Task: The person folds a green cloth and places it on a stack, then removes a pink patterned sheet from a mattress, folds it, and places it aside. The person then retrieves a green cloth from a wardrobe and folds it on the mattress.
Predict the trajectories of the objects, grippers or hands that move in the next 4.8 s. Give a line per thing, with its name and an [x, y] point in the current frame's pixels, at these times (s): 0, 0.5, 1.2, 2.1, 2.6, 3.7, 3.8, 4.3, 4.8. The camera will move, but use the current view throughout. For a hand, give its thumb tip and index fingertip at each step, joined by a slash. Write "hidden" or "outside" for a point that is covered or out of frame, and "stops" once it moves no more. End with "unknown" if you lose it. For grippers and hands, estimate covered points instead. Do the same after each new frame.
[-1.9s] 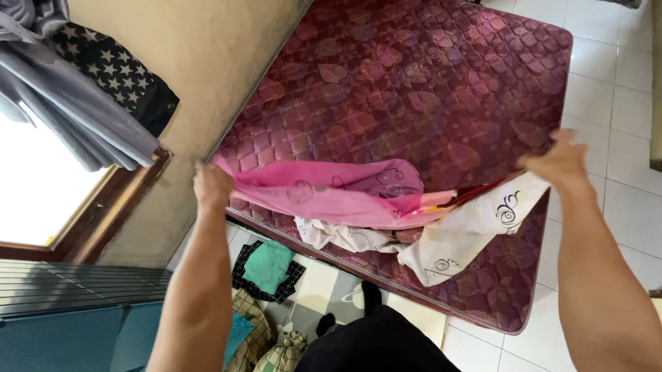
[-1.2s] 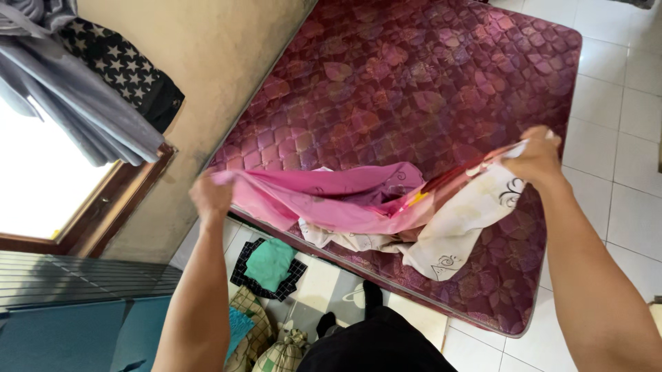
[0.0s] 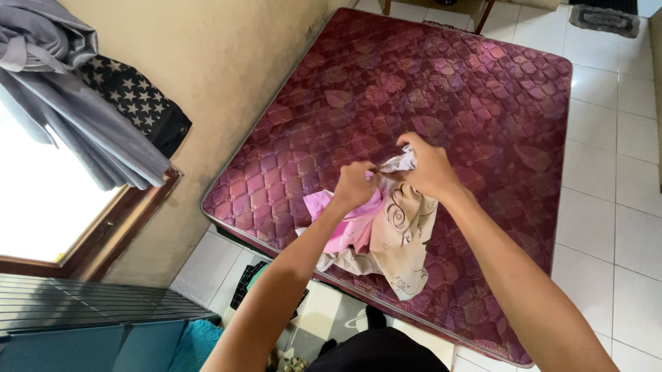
pink and cream patterned sheet: [374, 225] [376, 199] [372, 205] [362, 221] [359, 225] [355, 225] [355, 225] [360, 227] [403, 202]
left hand: [377, 175]/[379, 170] [357, 150]/[358, 150] [335, 160]/[337, 156] [343, 164]/[350, 161] [329, 165]/[335, 161] [327, 154]/[337, 159] [330, 157]/[339, 162] [367, 208]/[358, 186] [319, 171]/[320, 169]
right hand: [398, 171]/[400, 144] [444, 147]/[444, 133] [437, 160]/[437, 149] [367, 171]/[362, 166] [355, 173]/[352, 173] [342, 183]/[346, 167] [343, 188]/[344, 164] [371, 191]/[359, 178] [512, 148]/[497, 146]

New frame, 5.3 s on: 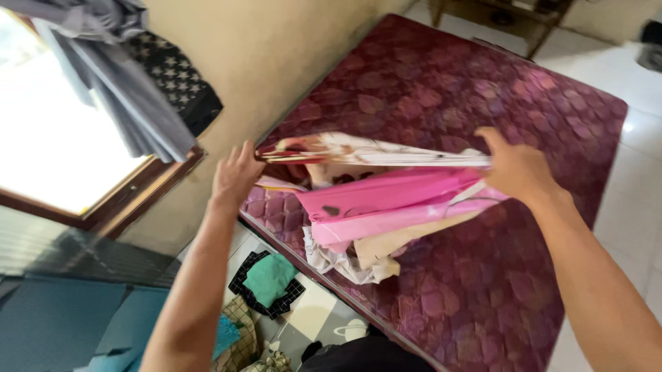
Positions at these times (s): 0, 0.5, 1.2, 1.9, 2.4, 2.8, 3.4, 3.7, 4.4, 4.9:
pink and cream patterned sheet: [381, 202] [386, 192] [386, 199] [389, 213] [349, 216] [392, 182] [457, 240] [393, 239] [395, 194] [391, 206]
left hand: [256, 170]/[256, 170] [267, 153]/[257, 144] [215, 171]/[208, 151] [99, 152]/[87, 124] [360, 86]/[367, 47] [370, 217]/[361, 162] [366, 176]/[363, 167] [406, 137]/[404, 122] [368, 218]/[358, 200] [360, 122]/[357, 116]
right hand: [476, 173]/[483, 138] [520, 126]/[516, 109] [543, 124]/[531, 117] [566, 149]/[557, 138] [343, 167]/[345, 161] [420, 98]/[412, 90] [574, 160]/[576, 161] [417, 248]/[420, 238] [415, 117]/[409, 107] [452, 162]/[456, 145]

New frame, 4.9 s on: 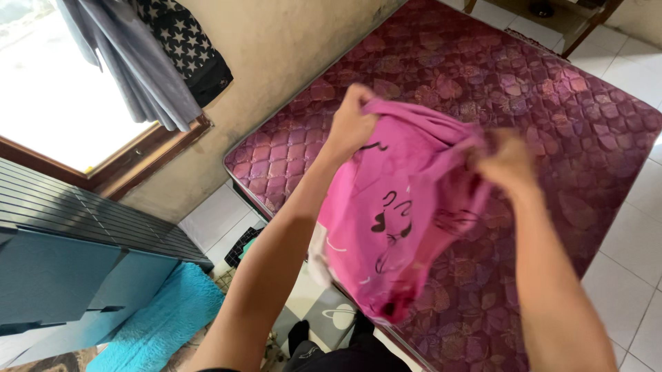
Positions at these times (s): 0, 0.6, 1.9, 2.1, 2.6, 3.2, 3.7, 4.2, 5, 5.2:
pink and cream patterned sheet: [398, 202] [368, 185] [365, 200] [366, 194] [345, 151] [238, 224] [263, 248] stops
left hand: [377, 110]/[374, 103] [328, 126]/[314, 132] [367, 175]/[379, 177] [343, 176]/[358, 164] [264, 191]/[278, 191] [214, 197]/[204, 183] [275, 223]/[281, 217] [388, 216]/[395, 209] [638, 259]/[641, 252] outside
right hand: [467, 162]/[473, 145] [378, 142]/[381, 134] [389, 186]/[386, 175] [389, 175]/[391, 154] [356, 159]/[361, 144] [238, 221]/[244, 193] [318, 244]/[326, 228] [491, 280]/[492, 270] outside outside

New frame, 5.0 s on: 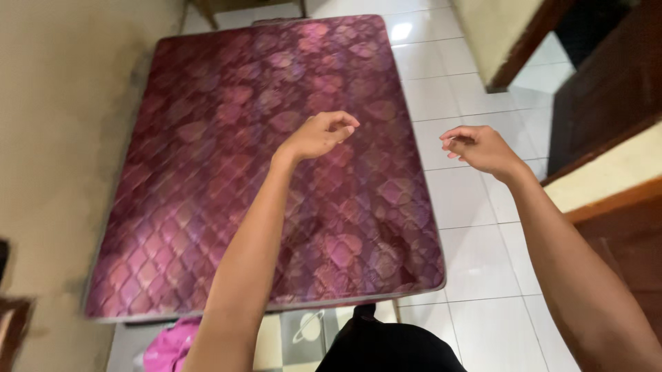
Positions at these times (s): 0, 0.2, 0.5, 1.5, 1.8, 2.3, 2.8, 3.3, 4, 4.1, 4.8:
left hand: [352, 130]/[355, 125] [386, 120]/[388, 116] [465, 99]/[467, 96] outside outside outside outside outside outside outside outside
right hand: [446, 145]/[444, 142] [466, 136]/[461, 134] [530, 118]/[524, 118] outside outside outside outside outside outside outside outside

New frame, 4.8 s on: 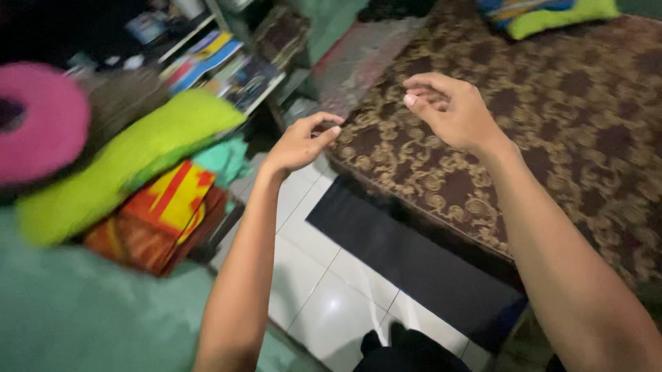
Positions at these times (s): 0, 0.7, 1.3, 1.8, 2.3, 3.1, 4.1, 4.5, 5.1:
left hand: [337, 131]/[341, 123] [589, 139]/[602, 141] outside unknown
right hand: [409, 100]/[409, 85] outside outside unknown

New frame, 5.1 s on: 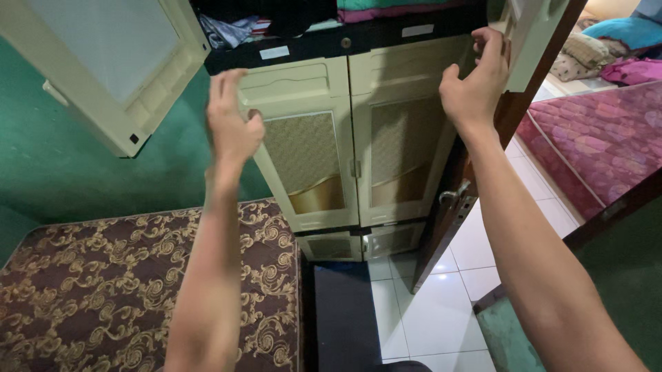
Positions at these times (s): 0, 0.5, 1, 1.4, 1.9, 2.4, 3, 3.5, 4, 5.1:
plain green cloth: hidden hidden hidden hidden [550, 11] [550, 11] [551, 7] [546, 2] [581, 23] [573, 43]
left hand: [249, 113]/[245, 75] [343, 107]/[349, 82] [350, 95]/[356, 79] [383, 72]/[390, 60] [477, 46]/[486, 37] [520, 22]/outside [516, 32]/outside [514, 15]/[508, 8] [495, 38]/[497, 46] [537, 26]/[539, 15]
right hand: [458, 68]/[475, 37] [438, 75]/[456, 47] [443, 66]/[460, 48] [454, 76]/[455, 77] [548, 62]/[555, 56] [565, 21]/[586, 0] [546, 25]/[560, 18] [571, 2]/[581, 4] [578, 18]/[596, 4] [538, 80]/[567, 60]

